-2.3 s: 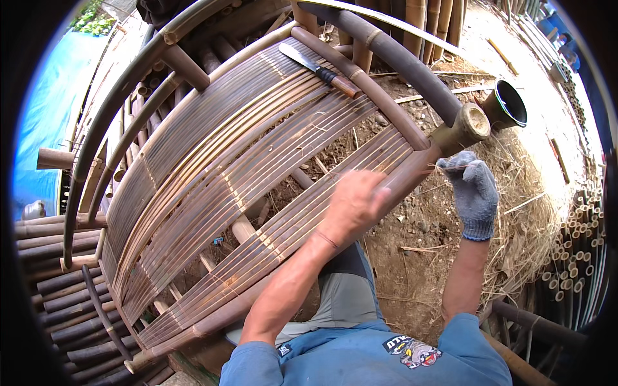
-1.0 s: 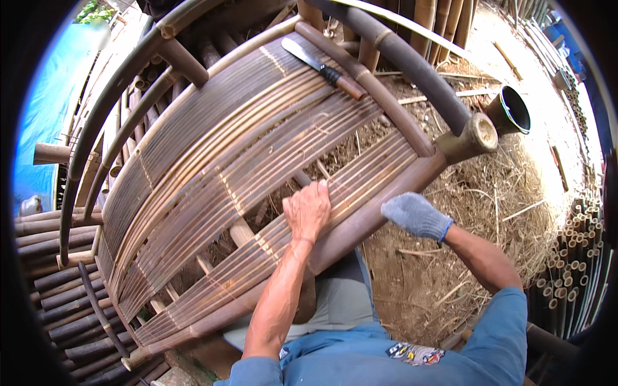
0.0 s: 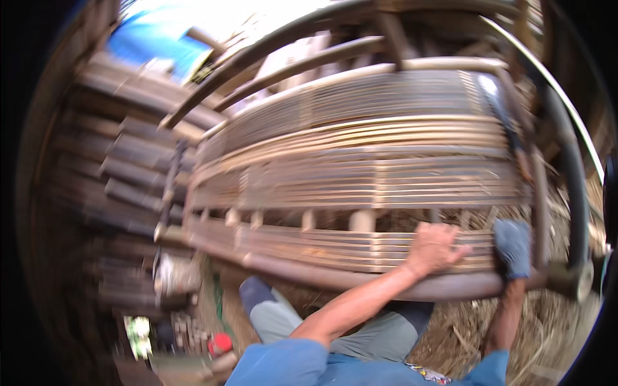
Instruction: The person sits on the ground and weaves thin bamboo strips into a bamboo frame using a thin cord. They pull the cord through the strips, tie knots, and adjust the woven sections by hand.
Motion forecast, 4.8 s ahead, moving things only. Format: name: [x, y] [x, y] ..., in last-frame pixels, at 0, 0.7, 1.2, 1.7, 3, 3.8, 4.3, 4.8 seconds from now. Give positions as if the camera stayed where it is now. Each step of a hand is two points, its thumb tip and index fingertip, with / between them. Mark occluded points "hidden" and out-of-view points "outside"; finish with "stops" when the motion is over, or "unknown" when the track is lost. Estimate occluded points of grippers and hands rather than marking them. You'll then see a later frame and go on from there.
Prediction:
thin orange cord: hidden hidden [171, 205] hidden [187, 239] [217, 258] [225, 250] [217, 241]
left hand: [466, 247]/[452, 232] [240, 209]/[237, 203] [191, 215]/[195, 212] [199, 212]/[200, 211] [195, 276]/[196, 274] [207, 237]/[210, 239] [219, 275]/[227, 281] [210, 246]/[220, 248]
right hand: [498, 227]/[500, 234] [516, 242]/[531, 230] [228, 218]/[223, 203] [220, 216]/[222, 205] [185, 240]/[194, 246] [294, 313]/[305, 314] [215, 262]/[218, 264] [218, 270]/[222, 271]

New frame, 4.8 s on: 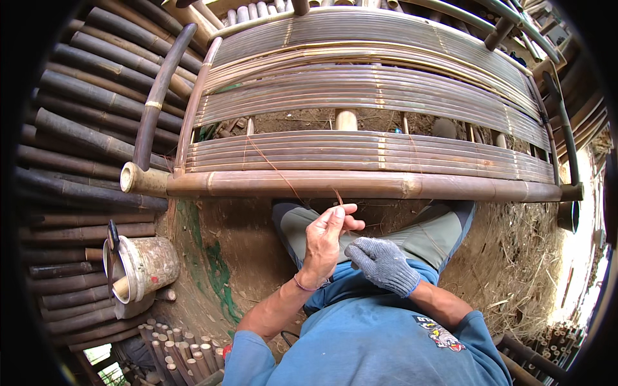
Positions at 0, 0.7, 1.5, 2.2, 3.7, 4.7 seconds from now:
thin orange cord: [339, 200] [339, 232] [343, 220] [320, 211] [310, 220] [356, 270]
left hand: [341, 211]/[355, 210] [313, 219]/[323, 220] [332, 224]/[337, 223] [312, 233]/[314, 229] [320, 267]/[318, 273] [372, 305]/[377, 294]
right hand: [351, 253]/[353, 253] [381, 203]/[370, 207] [339, 236]/[342, 226] [330, 226]/[331, 224] [345, 272]/[325, 248] [387, 300]/[387, 293]

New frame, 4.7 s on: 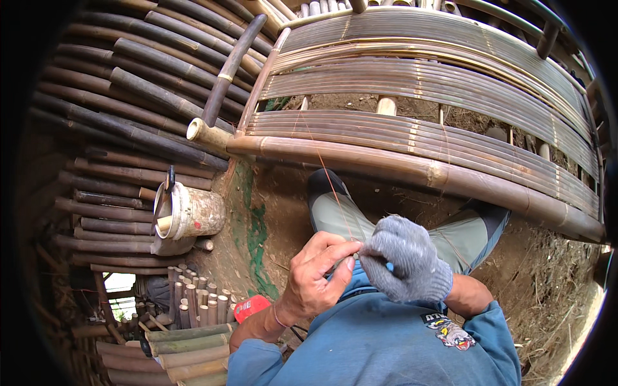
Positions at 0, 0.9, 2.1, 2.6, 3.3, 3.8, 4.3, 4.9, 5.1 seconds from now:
thin orange cord: [344, 217] [332, 207] [338, 202] [339, 206] [332, 210] [401, 181] hidden hidden hidden
left hand: [352, 259]/[358, 247] [333, 244]/[329, 237] [345, 237]/[345, 231] [338, 227]/[336, 217] [341, 241]/[342, 238] [359, 264]/[358, 257] [257, 178]/[258, 178] [253, 169]/[256, 171] [242, 175]/[245, 175]
right hand: [367, 259]/[366, 247] [349, 239]/[347, 228] [366, 237]/[360, 210] [348, 227]/[356, 220] [359, 235]/[361, 223] [420, 225]/[409, 214] [473, 173]/[479, 157] [401, 138]/[407, 121] [393, 143]/[401, 127]

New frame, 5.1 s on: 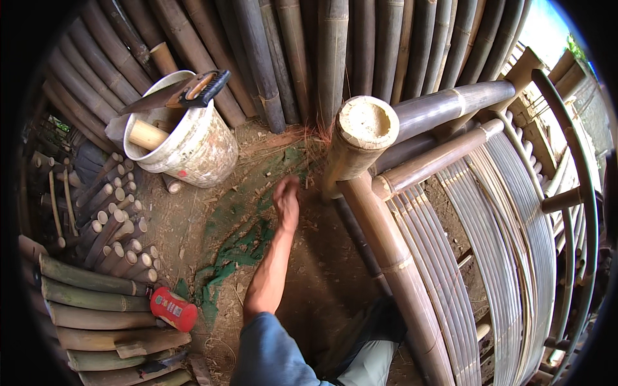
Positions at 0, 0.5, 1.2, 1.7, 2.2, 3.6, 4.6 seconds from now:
thin orange cord: [305, 169] [400, 357] [375, 369] outside [427, 384] [417, 371] outside
left hand: [297, 183]/[299, 183] outside [288, 220]/[301, 225] [493, 346]/[488, 342] [411, 385]/[409, 385] outside outside
right hand: [464, 379]/[477, 373] outside/[410, 384] outside outside outside [398, 384]/[393, 381] outside

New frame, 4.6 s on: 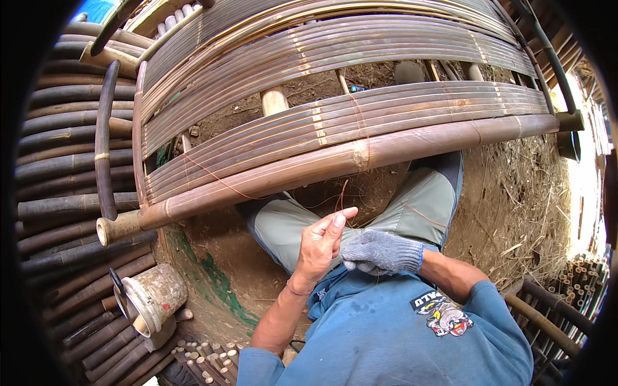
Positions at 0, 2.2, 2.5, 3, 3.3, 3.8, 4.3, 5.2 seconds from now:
thin orange cord: [343, 196] [411, 221] [393, 223] [396, 237] [357, 245] [387, 228] [373, 226] [430, 342]
left hand: [340, 217]/[352, 211] [395, 192]/[400, 196] [409, 249]/[406, 246] [383, 272]/[378, 276] [369, 282]/[363, 283] [366, 282]/[366, 284] [370, 300]/[362, 302] [399, 349]/[407, 345]
right hand: [347, 256]/[352, 270] [430, 242]/[418, 242] [412, 254]/[411, 250] [437, 284]/[423, 288] [413, 250]/[392, 249] [403, 286]/[387, 276] [383, 304]/[372, 269] [477, 364]/[502, 313]

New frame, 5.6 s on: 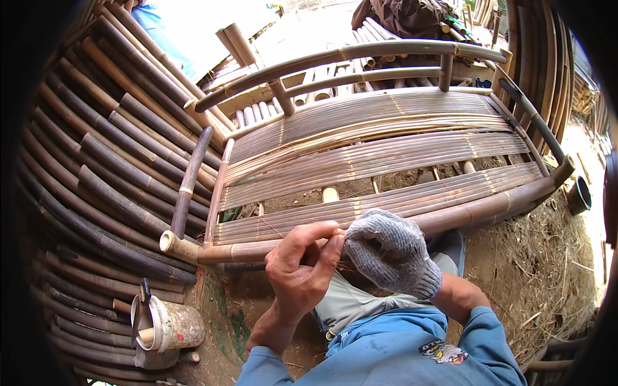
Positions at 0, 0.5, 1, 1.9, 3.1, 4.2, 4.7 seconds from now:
thin orange cord: [344, 234] [342, 250] [346, 247] [349, 237] [363, 244] hidden hidden
thin orange cord: hidden hidden hidden hidden hidden [209, 259] [200, 277]
left hand: [336, 240]/[332, 231] [332, 258]/[333, 253] [341, 255]/[342, 247] [351, 250]/[351, 242] [360, 252]/[360, 245] [215, 261]/[212, 259] [199, 283]/[199, 281]
right hand: [347, 247]/[352, 236] [369, 234]/[360, 214] [356, 258]/[352, 243] [366, 253]/[357, 225] [367, 259]/[368, 244] [379, 212]/[390, 205] [384, 212]/[395, 204]

